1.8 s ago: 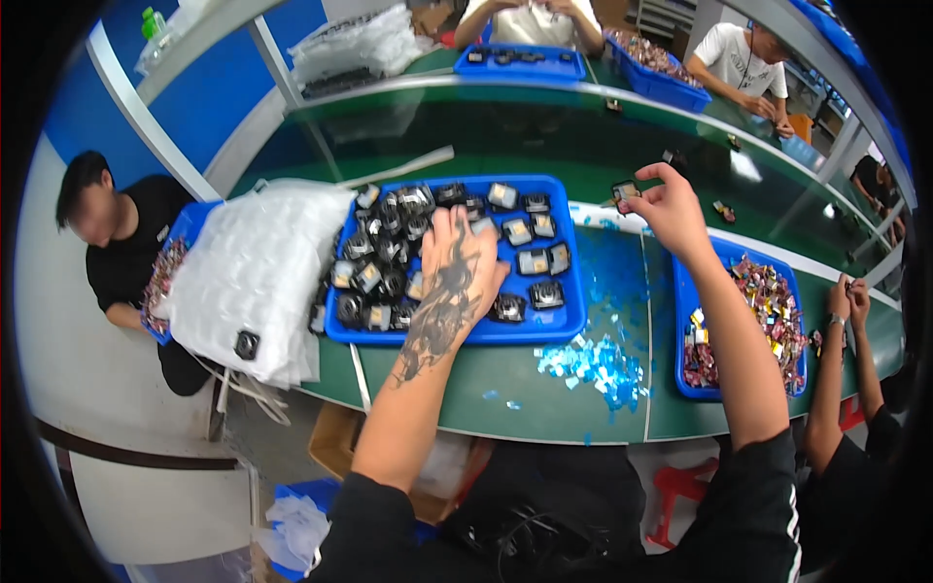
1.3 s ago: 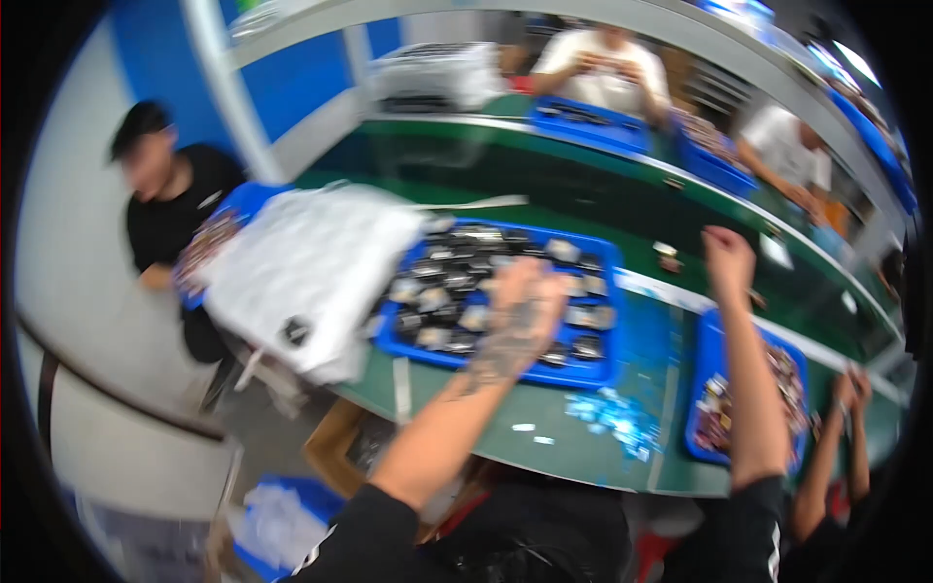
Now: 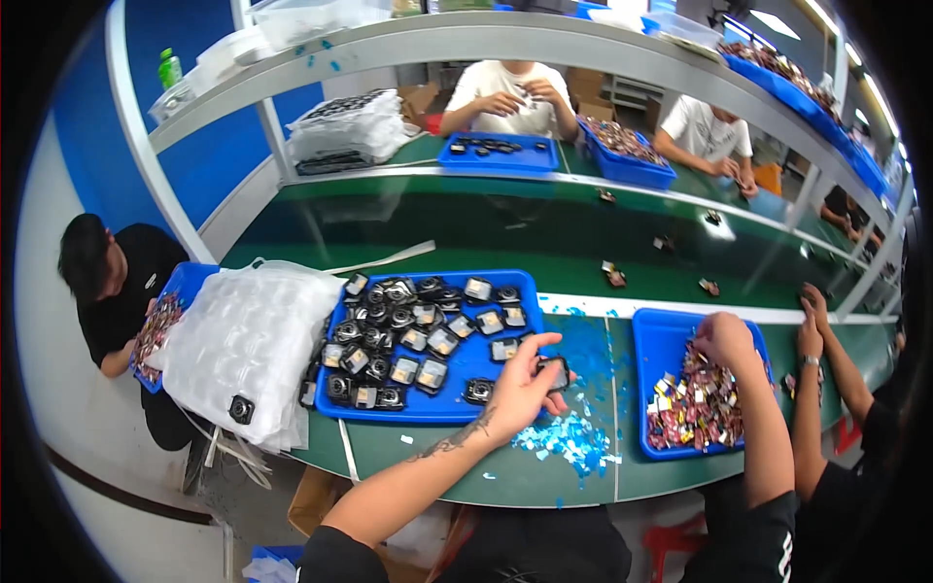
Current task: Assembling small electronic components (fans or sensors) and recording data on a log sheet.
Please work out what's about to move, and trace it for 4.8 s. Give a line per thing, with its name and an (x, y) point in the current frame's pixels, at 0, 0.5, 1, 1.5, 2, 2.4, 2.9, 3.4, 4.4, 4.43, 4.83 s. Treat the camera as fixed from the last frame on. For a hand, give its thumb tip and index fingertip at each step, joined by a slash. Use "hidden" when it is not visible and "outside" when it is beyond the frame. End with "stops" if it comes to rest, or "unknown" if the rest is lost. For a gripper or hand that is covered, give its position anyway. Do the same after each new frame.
black square watch case: (553, 373) (540, 359) (571, 375) (549, 361) (561, 362) (563, 366) (565, 371) (553, 370) (574, 358) stops
red circuit board with small battery: hidden (701, 304) (635, 377) (586, 371) (589, 377) (591, 381) (594, 386) (591, 387) hidden hidden hidden
left hand: (560, 366)/(564, 346) (557, 360)/(567, 354) (591, 405)/(596, 383) (575, 374)/(577, 372) (590, 379)/(589, 375) (604, 374)/(600, 391) (583, 399)/(584, 389) (580, 395)/(579, 386) (587, 369)/(581, 363) (590, 366)/(584, 362) (588, 370)/(594, 352)
right hand: (701, 346)/(706, 339) (703, 299)/(703, 310) (645, 366)/(638, 373) (597, 364)/(590, 369) (599, 377)/(595, 362) (616, 370)/(616, 366) (597, 374)/(595, 385) (600, 366)/(601, 368) (614, 364)/(611, 361) (621, 364)/(618, 359) (626, 361)/(621, 360)

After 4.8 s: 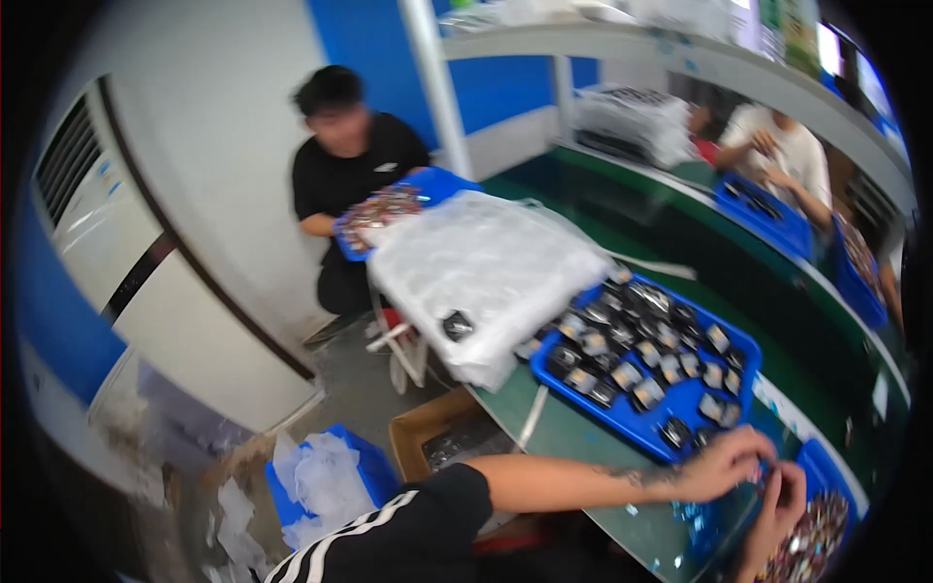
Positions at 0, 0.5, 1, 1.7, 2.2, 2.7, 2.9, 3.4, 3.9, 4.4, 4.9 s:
red circuit board with small battery: hidden (721, 481) (734, 479) (728, 488) (742, 481) (749, 471) (752, 469) (743, 474) stops
left hand: (750, 464)/(765, 451) (734, 449)/(752, 427) (735, 460)/(756, 433) (732, 472)/(752, 445) (742, 455)/(764, 426) (730, 456)/(763, 452) (729, 458)/(757, 454) (732, 462)/(747, 458) (735, 478)/(736, 474) (728, 478)/(733, 472) (741, 457)/(748, 449)
right hand: (776, 474)/(773, 471) (739, 479)/(742, 469) (749, 466)/(756, 455) (748, 474)/(752, 476) (752, 474)/(769, 480) (753, 470)/(759, 462) (757, 475)/(760, 468) (749, 478)/(754, 469) (757, 488)/(760, 476) (749, 487)/(766, 466) (755, 487)/(769, 479)

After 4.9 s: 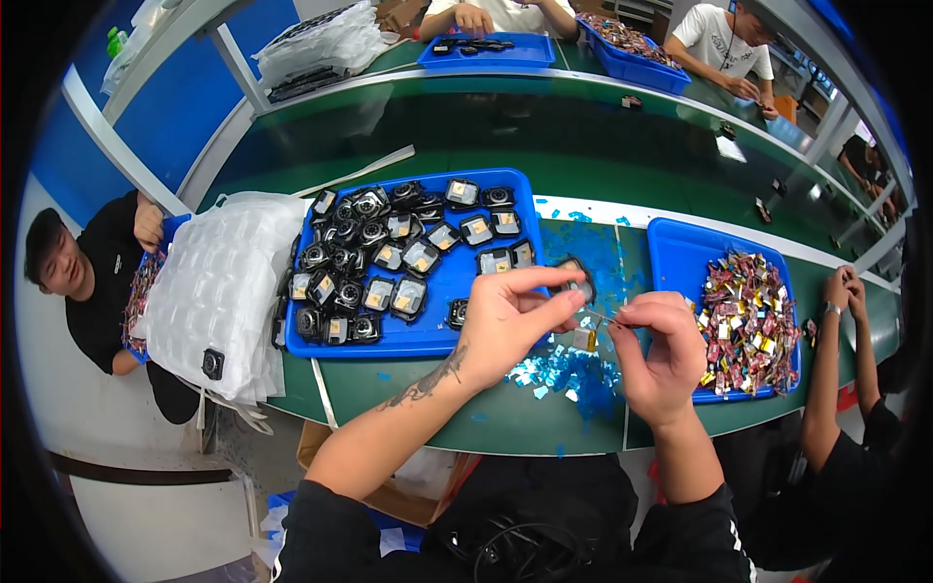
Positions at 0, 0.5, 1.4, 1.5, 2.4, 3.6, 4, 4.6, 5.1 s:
black square watch case: (573, 283) (575, 294) (534, 290) (540, 290) (592, 285) (594, 292) (598, 313) (596, 302) (570, 263)
red circuit board with small battery: (595, 321) (574, 334) hidden hidden (598, 334) hidden (596, 349) (584, 340) (577, 297)
left hand: (574, 300)/(580, 285) (577, 312)/(587, 297) (525, 299)/(535, 278) (547, 308)/(557, 277) (579, 304)/(588, 264) (583, 313)/(595, 277) (576, 329)/(592, 296) (573, 306)/(585, 279) (553, 273)/(547, 237)
right hand: (618, 323)/(626, 310) (586, 324)/(587, 297) (548, 315)/(560, 301) (561, 329)/(568, 313) (603, 306)/(605, 297) (602, 311)/(609, 302) (590, 324)/(611, 291) (586, 308)/(606, 266) (583, 322)/(583, 299)

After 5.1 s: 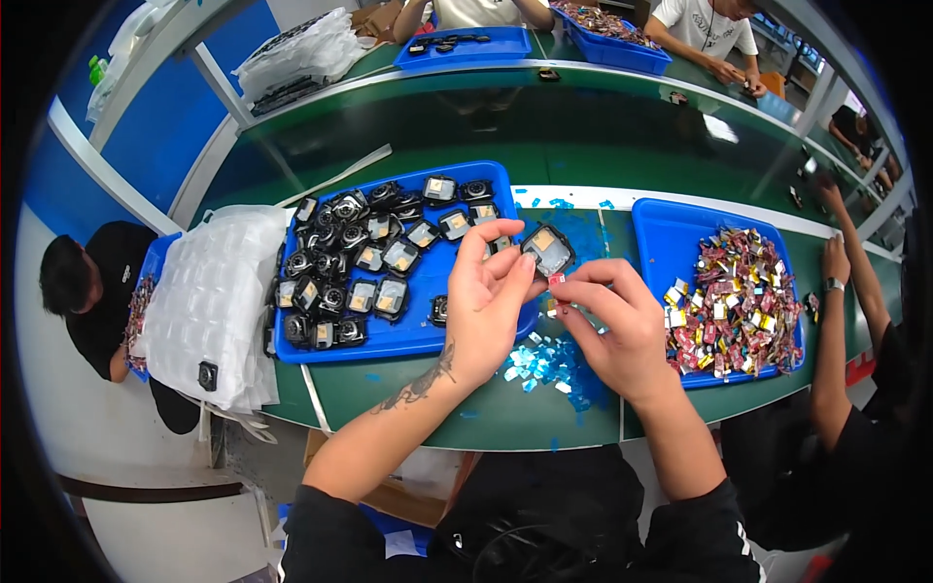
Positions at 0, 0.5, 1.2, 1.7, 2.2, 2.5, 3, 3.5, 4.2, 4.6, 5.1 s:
black square watch case: (548, 249) (560, 262) (561, 267) (566, 270) (557, 267) (560, 178) (589, 165) stops
red circuit board with small battery: (557, 284) (576, 298) (560, 300) (564, 298) (555, 293) hidden hidden hidden hidden hidden hidden
black square watch case: hidden hidden hidden hidden hidden hidden hidden (454, 222) (540, 265) (479, 233) (506, 243)
left hand: (529, 260)/(522, 224) (557, 294)/(570, 260) (545, 282)/(532, 244) (551, 286)/(531, 262) (549, 274)/(524, 254) (452, 215)/(443, 191) (435, 240)/(420, 216) (464, 226)/(458, 212) (541, 284)/(545, 243) (447, 207)/(490, 229) (476, 218)/(516, 248)
right hand: (566, 309)/(562, 286) (589, 287)/(586, 274) (570, 291)/(583, 291) (572, 287)/(594, 254) (567, 286)/(571, 245) (567, 183)/(569, 152) (574, 140)/(577, 130) (535, 256)/(506, 269) (596, 243)/(531, 259) (686, 186)/(622, 184) (708, 227)/(707, 171)

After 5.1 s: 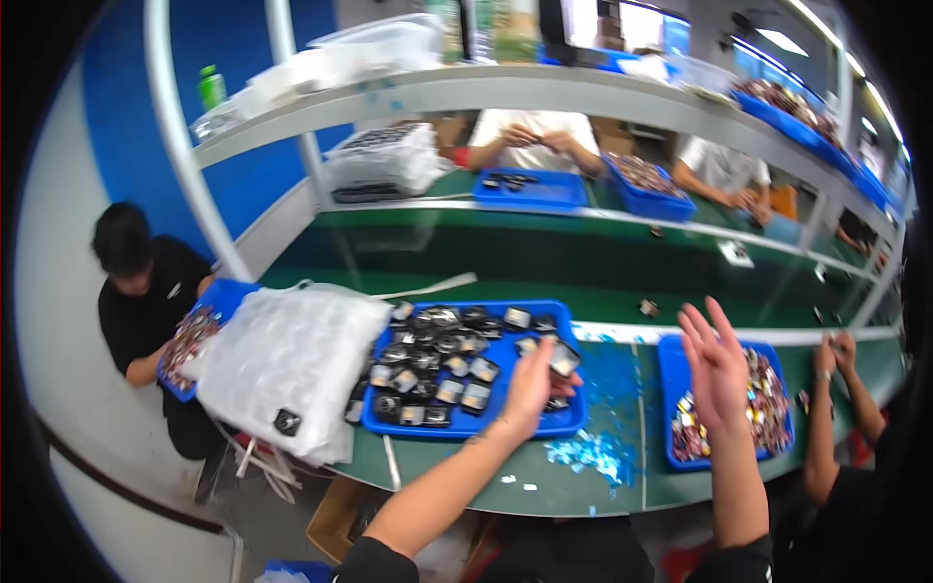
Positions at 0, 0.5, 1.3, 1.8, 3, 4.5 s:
red circuit board with small battery: hidden hidden hidden hidden (721, 351) (588, 369)
left hand: (542, 338)/(567, 362) (530, 326)/(561, 347) (560, 363)/(574, 346) (573, 355)/(566, 333) (556, 359)/(557, 346) (590, 376)/(589, 374)
right hand: (703, 341)/(704, 302) (711, 323)/(705, 296) (705, 376)/(704, 364) (713, 375)/(714, 374) (722, 350)/(714, 344) (592, 391)/(608, 363)

